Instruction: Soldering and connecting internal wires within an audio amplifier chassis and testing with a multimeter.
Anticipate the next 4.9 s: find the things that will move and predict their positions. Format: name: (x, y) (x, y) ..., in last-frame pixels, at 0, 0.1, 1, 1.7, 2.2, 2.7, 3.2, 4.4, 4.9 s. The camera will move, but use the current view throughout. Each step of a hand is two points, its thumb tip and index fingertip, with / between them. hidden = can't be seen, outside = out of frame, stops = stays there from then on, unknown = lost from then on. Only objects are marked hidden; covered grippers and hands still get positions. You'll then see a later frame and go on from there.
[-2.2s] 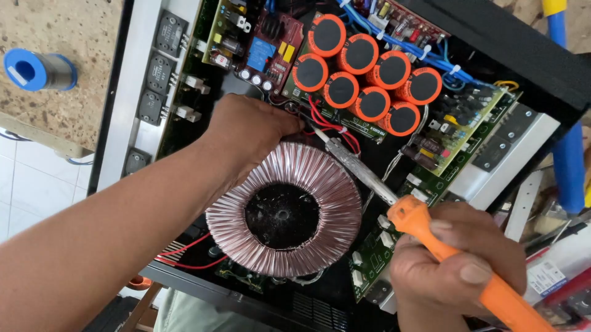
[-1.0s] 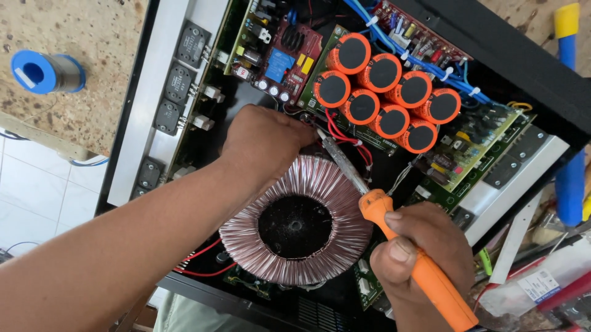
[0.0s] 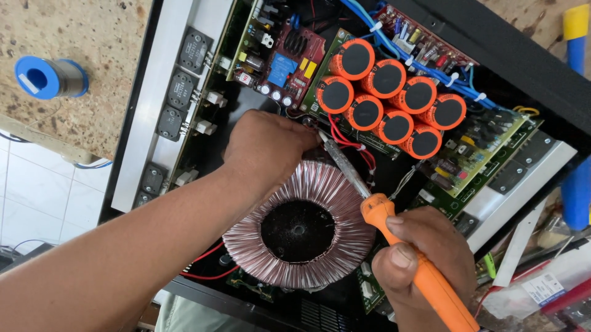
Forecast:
orange soldering iron: (379, 211) (378, 210) (464, 270) (497, 283) (502, 281) (541, 262) outside outside hidden
left hand: (318, 140)/(316, 140) (316, 140)/(316, 141) (321, 138)/(316, 131) (315, 144)/(315, 135) (312, 133)/(312, 135) (268, 122)/(281, 134) (241, 196)/(249, 178) outside unknown
right hand: (409, 246)/(399, 223) (409, 246)/(400, 223) (510, 299)/(476, 293) (510, 311)/(503, 320) (538, 315)/(540, 307) (525, 327)/(571, 321) outside (484, 211)/(483, 185) (363, 210)/(365, 193)

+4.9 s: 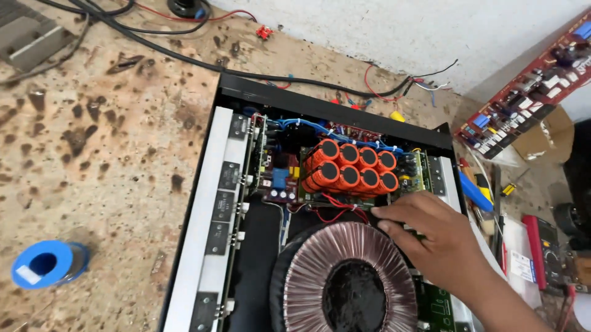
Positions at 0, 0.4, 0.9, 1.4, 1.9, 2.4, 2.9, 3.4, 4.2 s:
bundle of red wires: (340, 206) (336, 206) (334, 196) (338, 200) (345, 202) (349, 201) (346, 201) (335, 203) (327, 208)
right hand: (383, 225)/(376, 213) (352, 210)/(364, 209) (336, 199)/(362, 200) (335, 196)/(346, 180) (333, 197)/(357, 161) (330, 192)/(356, 159) (331, 197)/(353, 162) (336, 196)/(352, 187) (337, 197)/(335, 202)

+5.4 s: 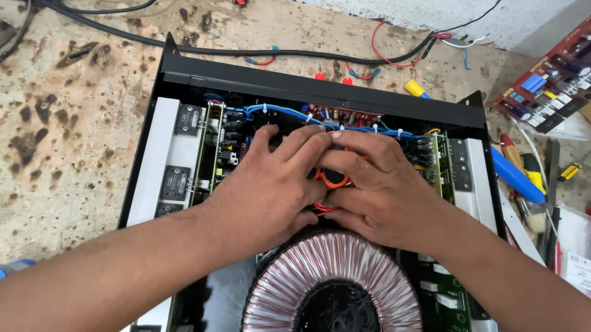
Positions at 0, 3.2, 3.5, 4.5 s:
clear plastic bag of cable ties: (576, 260) (589, 320) outside (584, 320)
left hand: (313, 220)/(312, 196) outside outside outside
right hand: (318, 213)/(329, 204) outside outside outside/(577, 331)

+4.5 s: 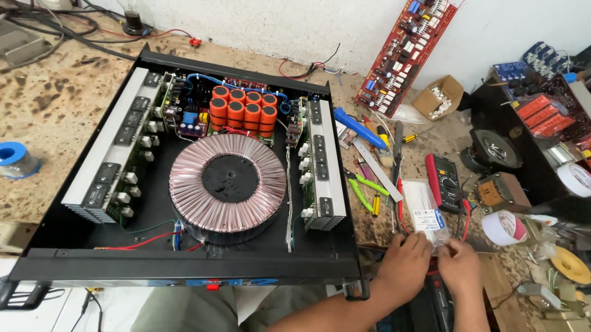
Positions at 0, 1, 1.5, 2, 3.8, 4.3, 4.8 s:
clear plastic bag of cable ties: (424, 214) (429, 217) (427, 218) (428, 220) (435, 219) stops
white cable tie: hidden hidden hidden hidden (431, 135) (259, 90) (250, 97)
left hand: (427, 256)/(427, 247) (426, 253)/(423, 257) (426, 254)/(427, 247) (426, 254)/(430, 243) (36, 214)/(15, 228) (207, 130)/(211, 138) (220, 131)/(237, 128)
right hand: (443, 248)/(440, 241) (455, 245)/(450, 243) (459, 252)/(457, 252) (462, 251)/(460, 250) (456, 117)/(452, 122) (282, 68)/(286, 63) (263, 82)/(265, 80)

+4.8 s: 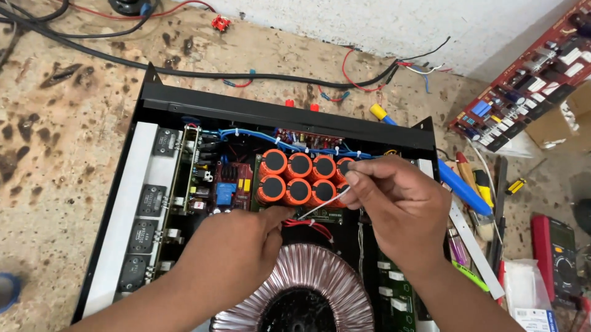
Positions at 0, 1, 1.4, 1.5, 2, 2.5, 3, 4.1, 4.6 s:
white cable tie: (328, 202) (324, 216) (328, 224) (329, 225) (328, 219) (316, 212) (314, 215) (303, 223) hidden
bundle of red wires: (303, 223) (319, 227) (306, 216) (305, 217) (305, 225) (305, 224) (315, 229) (307, 230) (297, 224)
left hand: (271, 234)/(293, 212) (285, 219)/(276, 221) (270, 216)/(263, 216) (270, 216)/(265, 214) (282, 232)/(273, 219) (286, 230)/(278, 217) (305, 225)/(297, 221) (286, 230)/(278, 218) (282, 228)/(280, 215)
right hand: (352, 177)/(354, 169) (332, 184)/(329, 175) (333, 189)/(328, 185) (332, 191)/(328, 187) (332, 189)/(328, 184) (330, 184)/(326, 177) (322, 184)/(318, 179) (317, 215)/(321, 218) (310, 217)/(317, 219)

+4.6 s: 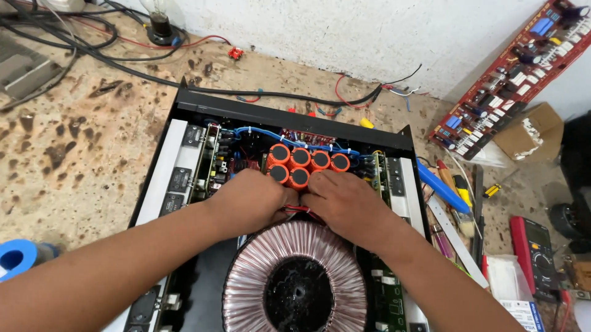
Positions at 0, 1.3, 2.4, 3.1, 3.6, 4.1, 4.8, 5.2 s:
white cable tie: hidden (287, 205) (292, 195) (292, 193) (286, 202) (294, 188) (289, 185) (298, 197)
bundle of red wires: (297, 208) (285, 207) (296, 215) (296, 215) (296, 215) (296, 209) (290, 204) (291, 203)
left hand: (284, 216)/(282, 206) (270, 197)/(270, 198) (288, 203)/(287, 190) (288, 199)/(287, 187) (287, 195)/(290, 189) (285, 202)/(290, 195) (282, 204)/(281, 211) (264, 216)/(271, 217)
right hand: (308, 200)/(314, 205) (305, 202)/(307, 200) (300, 190)/(296, 168) (296, 195)/(291, 166) (298, 187)/(294, 165) (309, 176)/(314, 160) (290, 204)/(298, 197) (300, 192)/(292, 192)

